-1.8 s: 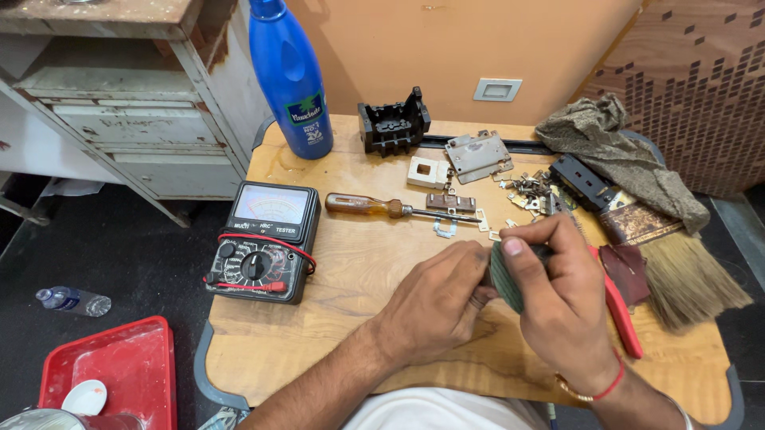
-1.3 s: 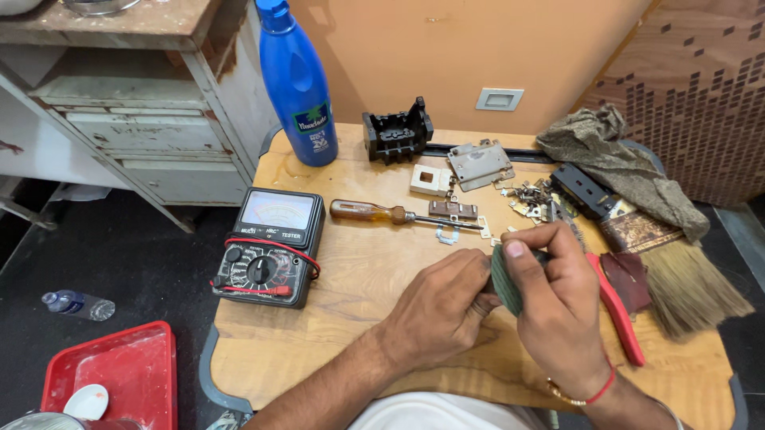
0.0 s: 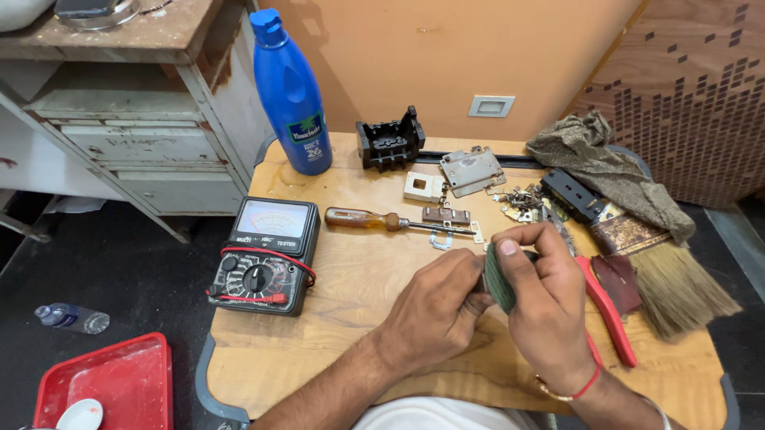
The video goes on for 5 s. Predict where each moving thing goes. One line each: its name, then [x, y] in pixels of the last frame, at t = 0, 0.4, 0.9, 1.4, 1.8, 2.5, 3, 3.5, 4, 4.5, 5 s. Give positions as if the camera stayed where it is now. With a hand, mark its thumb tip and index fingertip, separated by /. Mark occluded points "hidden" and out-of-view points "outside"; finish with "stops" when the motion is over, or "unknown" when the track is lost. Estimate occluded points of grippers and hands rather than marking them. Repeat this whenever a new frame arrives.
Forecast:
green sandpaper disc: [498, 278] [496, 283] [496, 281] [496, 278] [500, 276] [501, 278] [491, 290] stops
brown laminated metal core: [479, 283] [476, 278] [480, 284] [478, 276] [480, 268] [478, 278] [467, 266] [466, 268] [464, 263] stops
left hand: [491, 297]/[487, 276] [488, 285]/[486, 272] [486, 297]/[489, 273] [481, 287]/[494, 247] [487, 291]/[487, 228] [480, 285]/[488, 253] [469, 276]/[480, 246] [480, 276]/[477, 246] [473, 270]/[474, 244] stops

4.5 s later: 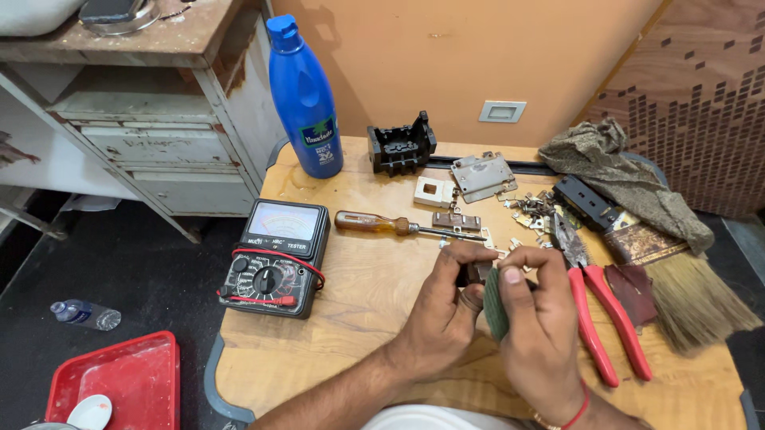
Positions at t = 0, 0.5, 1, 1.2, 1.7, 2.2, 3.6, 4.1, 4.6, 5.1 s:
green sandpaper disc: [495, 301] [499, 299] [501, 304] [504, 307] [502, 307] [513, 296] [511, 276] [508, 287] [590, 231] [529, 288]
brown laminated metal core: [475, 274] [474, 268] [476, 273] [478, 277] [476, 274] [480, 278] [489, 289] [481, 272] [507, 296] [497, 285]
left hand: [490, 283]/[489, 257] [488, 279]/[486, 251] [490, 283]/[487, 256] [492, 286]/[491, 258] [490, 287]/[487, 257] [485, 288]/[486, 258] [474, 302]/[487, 280] [474, 286]/[480, 271] [488, 305]/[503, 284] [475, 297]/[490, 280]
right hand: [512, 263]/[508, 257] [517, 262]/[514, 255] [518, 265]/[504, 256] [522, 262]/[506, 254] [518, 272]/[502, 264] [527, 257]/[512, 250] [521, 251]/[508, 249] [528, 258]/[515, 250] [592, 194]/[584, 185] [538, 254]/[525, 257]

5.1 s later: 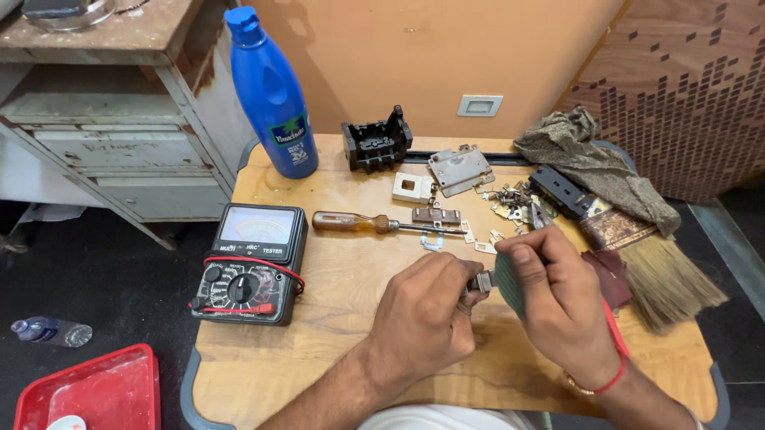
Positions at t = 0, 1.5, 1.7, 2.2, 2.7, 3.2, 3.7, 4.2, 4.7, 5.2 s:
green sandpaper disc: [510, 283] [509, 267] [506, 275] [505, 267] [549, 270] [514, 277] [511, 281] [517, 290] [505, 289] [508, 286]
left hand: [458, 295]/[472, 277] [470, 294]/[484, 279] [469, 284]/[478, 268] [470, 290]/[485, 271] [467, 277]/[477, 255] [474, 284]/[479, 261] [471, 280]/[475, 255] [484, 291]/[479, 267] [480, 295]/[474, 278] [478, 299]/[475, 282]
right hand: [519, 249]/[506, 252] [523, 236]/[512, 240] [522, 240]/[510, 240] [519, 235]/[508, 239] [569, 230]/[554, 228] [524, 248]/[502, 244] [516, 252]/[496, 246] [525, 264]/[501, 259] [517, 256]/[494, 253] [523, 259]/[502, 254]

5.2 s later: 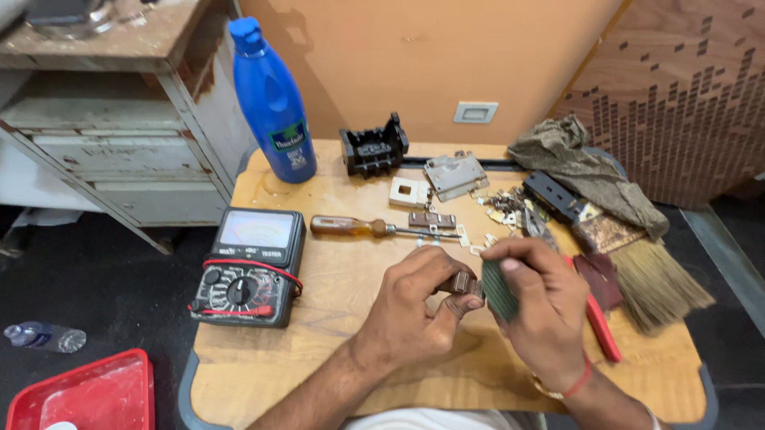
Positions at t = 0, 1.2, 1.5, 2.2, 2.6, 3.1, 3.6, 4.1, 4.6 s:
brown laminated metal core: [463, 283] [470, 298] [468, 297] [466, 296] [469, 297] [466, 289] stops
left hand: [470, 302]/[466, 286] [476, 316]/[469, 301] [477, 313]/[465, 298] [480, 315]/[471, 295] stops

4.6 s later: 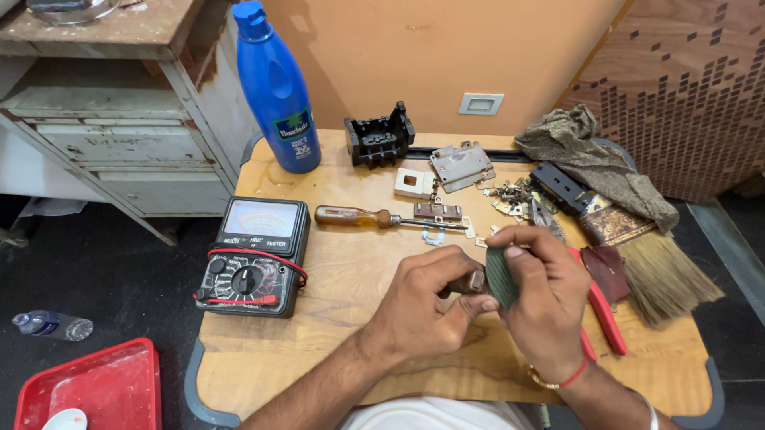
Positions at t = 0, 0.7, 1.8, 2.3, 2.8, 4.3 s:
green sandpaper disc: [501, 277] [544, 244] [498, 266] [501, 258] [497, 259] [518, 235]
brown laminated metal core: [471, 282] [457, 282] [463, 267] [467, 272] [466, 269] [455, 268]
left hand: [489, 303]/[478, 284] [492, 300]/[463, 267] [475, 282]/[475, 267] [480, 287]/[485, 272] [477, 282]/[483, 272] [454, 258]/[475, 255]
right hand: [518, 253]/[496, 245] [560, 224]/[554, 203] [507, 236]/[497, 239] [521, 236]/[514, 238] [509, 237]/[506, 241] [523, 242]/[524, 229]

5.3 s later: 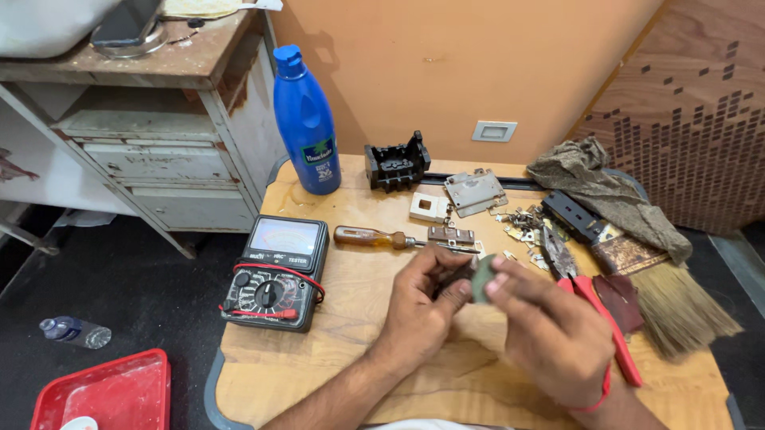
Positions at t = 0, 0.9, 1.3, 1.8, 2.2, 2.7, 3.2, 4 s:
green sandpaper disc: [484, 278] [511, 290] [498, 298] [500, 292] [500, 293] [503, 295] [499, 300] [498, 305]
brown laminated metal core: [457, 277] [472, 272] [470, 283] [471, 285] [472, 287] [473, 284] [472, 288] [471, 279]
left hand: [468, 286]/[467, 268] [477, 284]/[471, 263] [475, 296]/[475, 275] [476, 295]/[471, 278] [476, 298]/[474, 281] [481, 295]/[477, 280] [480, 300]/[479, 288] [481, 296]/[475, 280]
right hand: [511, 293]/[495, 283] [525, 281]/[510, 245] [515, 272]/[496, 262] [521, 269]/[503, 260] [522, 271]/[506, 262] [524, 268]/[508, 259] [519, 274]/[503, 266] [520, 277]/[503, 268]

